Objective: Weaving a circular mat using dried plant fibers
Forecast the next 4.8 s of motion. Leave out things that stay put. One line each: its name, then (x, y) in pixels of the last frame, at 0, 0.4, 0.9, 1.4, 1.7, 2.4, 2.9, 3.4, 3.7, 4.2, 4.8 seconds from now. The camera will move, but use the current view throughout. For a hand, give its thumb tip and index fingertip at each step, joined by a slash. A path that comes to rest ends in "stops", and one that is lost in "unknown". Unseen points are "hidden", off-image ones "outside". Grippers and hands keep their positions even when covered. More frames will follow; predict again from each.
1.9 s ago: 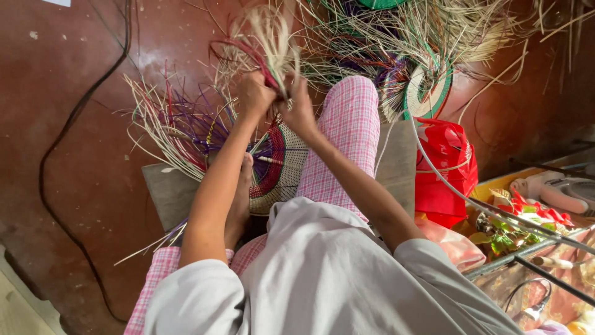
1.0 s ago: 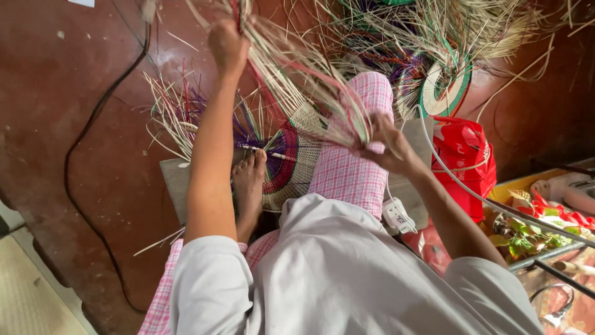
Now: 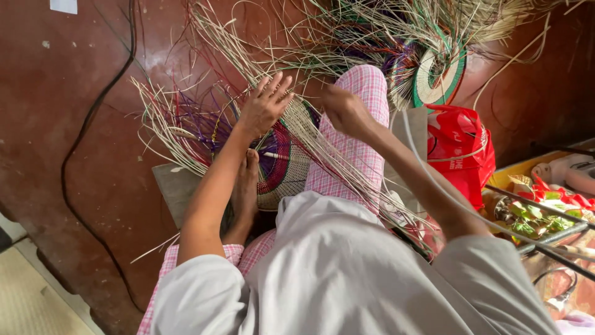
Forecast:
left hand: (288, 104)/(292, 94) (291, 103)/(288, 98) (284, 104)/(287, 97) (295, 92)/(295, 88) (291, 86)/(293, 87) (297, 95)/(297, 91) (289, 98)/(285, 100) (293, 85)/(293, 86) (289, 100)/(281, 99) (289, 85)/(292, 87) (289, 112)/(285, 113)
right hand: (322, 115)/(319, 117) (295, 91)/(294, 88) (315, 34)/(307, 44) (314, 63)/(312, 65) (296, 96)/(299, 91) (352, 1)/(337, 16) (291, 111)/(293, 101) (307, 72)/(305, 69) (288, 111)/(291, 99) (311, 57)/(308, 61) (293, 102)/(293, 99)

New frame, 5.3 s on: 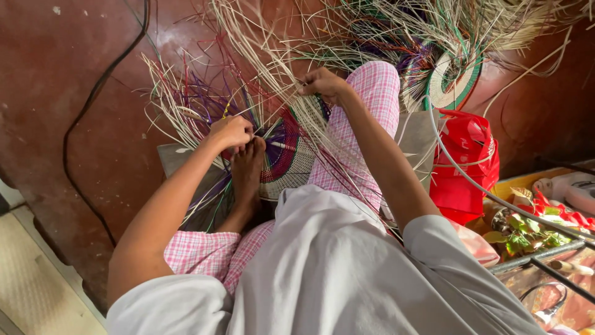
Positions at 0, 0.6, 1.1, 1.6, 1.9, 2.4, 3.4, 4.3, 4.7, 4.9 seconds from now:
bundle of tan and red dried fibers: (290, 93) (285, 91) (286, 88) (288, 94) (288, 94) (281, 92) (284, 81) (290, 101) (265, 71) (255, 69)
left hand: (251, 136)/(251, 140) (215, 107)/(213, 106) (274, 131)/(270, 133) (242, 157)/(239, 159) (211, 175)/(206, 177) (253, 150)/(252, 145) (257, 27)/(258, 30) (276, 116)/(278, 111) (278, 112)/(275, 108) (285, 110)/(278, 107)
right hand: (298, 92)/(298, 86) (277, 112)/(275, 111) (278, 107)/(282, 107) (270, 134)/(261, 120) (271, 145)/(261, 135) (269, 111)/(268, 108) (302, 96)/(300, 85) (309, 110)/(300, 111) (285, 114)/(287, 106) (281, 106)/(288, 101)

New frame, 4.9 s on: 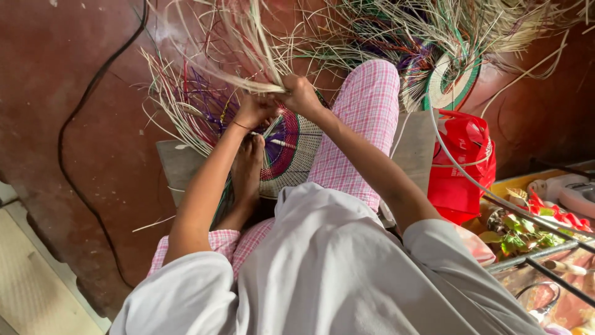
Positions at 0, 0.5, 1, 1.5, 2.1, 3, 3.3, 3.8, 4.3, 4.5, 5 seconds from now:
bundle of tan and red dried fibers: (256, 65) (256, 62) (251, 70) (256, 69) (258, 67) (266, 74) (261, 55) (264, 67) (261, 61) (270, 69) (265, 69)
left hand: (285, 107)/(278, 104) (292, 111)/(282, 94) (285, 107)/(282, 103) (289, 111)/(285, 103) (299, 111)/(287, 95) (279, 113)/(280, 104) (287, 100)/(286, 91) (292, 100)/(295, 93) (296, 101)/(288, 96) (291, 107)/(286, 100) (288, 104)/(288, 94)
right hand: (281, 103)/(288, 99) (274, 101)/(285, 95) (290, 102)/(287, 99) (286, 103)/(290, 99) (279, 98)/(287, 94) (297, 104)/(299, 105) (284, 96)/(292, 92) (296, 97)/(298, 95) (293, 100)/(297, 98) (298, 104)/(302, 102) (300, 107)/(299, 98)

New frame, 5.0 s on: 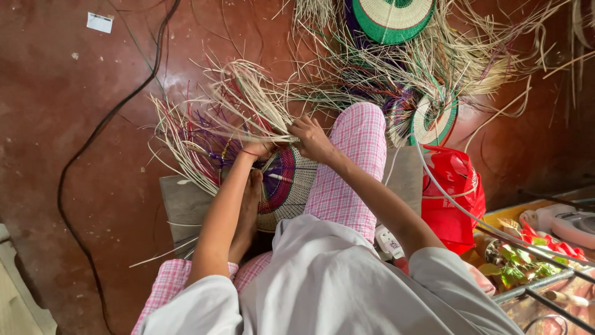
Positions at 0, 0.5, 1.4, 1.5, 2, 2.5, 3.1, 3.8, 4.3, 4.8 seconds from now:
bundle of tan and red dried fibers: (260, 112) (259, 108) (263, 102) (260, 99) (255, 92) (257, 108) (269, 106) (267, 107) stops
left hand: (282, 143)/(281, 134) (281, 151)/(281, 144) (285, 137)/(284, 128) (289, 137)/(287, 127) (288, 139)/(285, 134) (282, 136)/(281, 129) (286, 133)/(287, 128) (284, 128)/(288, 126) (284, 126)/(291, 125) (282, 122)/(291, 123)
right hand: (292, 144)/(290, 136) (291, 131)/(290, 130) (282, 124)/(287, 119) (276, 122)/(281, 118) (266, 111)/(270, 114) (288, 141)/(289, 136) (290, 134)/(296, 132) (291, 128)/(295, 126) (290, 140)/(292, 134) (292, 136)/(299, 135)

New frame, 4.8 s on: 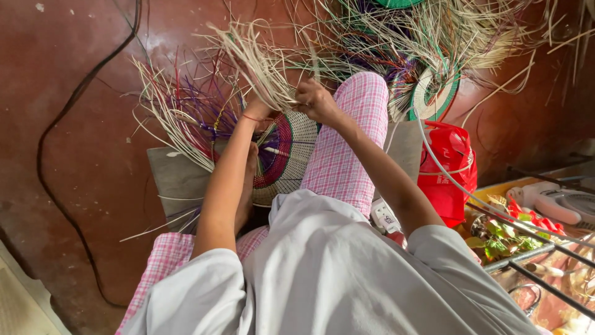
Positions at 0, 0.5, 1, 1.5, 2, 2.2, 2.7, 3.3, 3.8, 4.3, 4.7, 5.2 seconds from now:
bundle of tan and red dried fibers: (265, 76) (264, 73) (266, 72) (266, 73) (270, 71) stops
left hand: (283, 91)/(292, 92) (278, 104)/(282, 106) (283, 99)/(283, 92) (291, 93)/(289, 88) (297, 97)/(291, 96) (290, 97)/(287, 93) (291, 98)/(289, 89) (294, 98)/(294, 92) (275, 90)/(282, 92) (278, 92)/(276, 98) (276, 90)/(271, 97) (287, 99)/(283, 101)
right hand: (292, 107)/(300, 106) (289, 102)/(297, 102) (289, 100)/(294, 96) (290, 98)/(296, 96) (295, 91)/(299, 87) (298, 100)/(301, 97) (301, 96)/(304, 96) (300, 89)/(301, 87) (300, 103)/(305, 98) (298, 94)/(304, 91) stops

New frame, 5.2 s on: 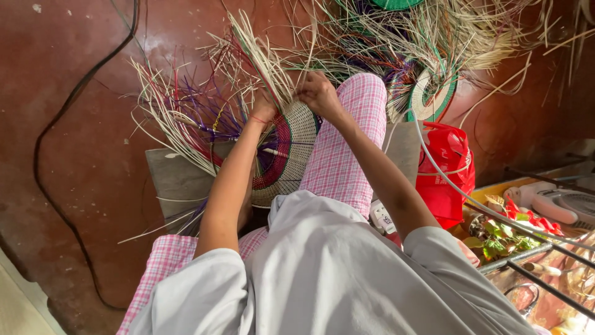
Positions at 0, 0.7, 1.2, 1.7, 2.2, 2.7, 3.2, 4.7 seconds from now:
bundle of tan and red dried fibers: (270, 73) (268, 69) (265, 51) (264, 77) (279, 100) (280, 110) (272, 104) (270, 102)
left hand: (284, 100)/(279, 101) (280, 84)/(277, 89) (249, 52)/(248, 71) (199, 35)/(202, 34) outside/(153, 1) (290, 98)/(295, 91) (291, 104)/(292, 97) (289, 79)/(290, 83)
right hand: (294, 100)/(297, 96) (290, 89)/(287, 74) (298, 95)/(292, 66) (344, 153)/(344, 144) (412, 225)/(382, 222) (375, 192)/(354, 189) (299, 99)/(297, 98) (324, 64)/(322, 69)

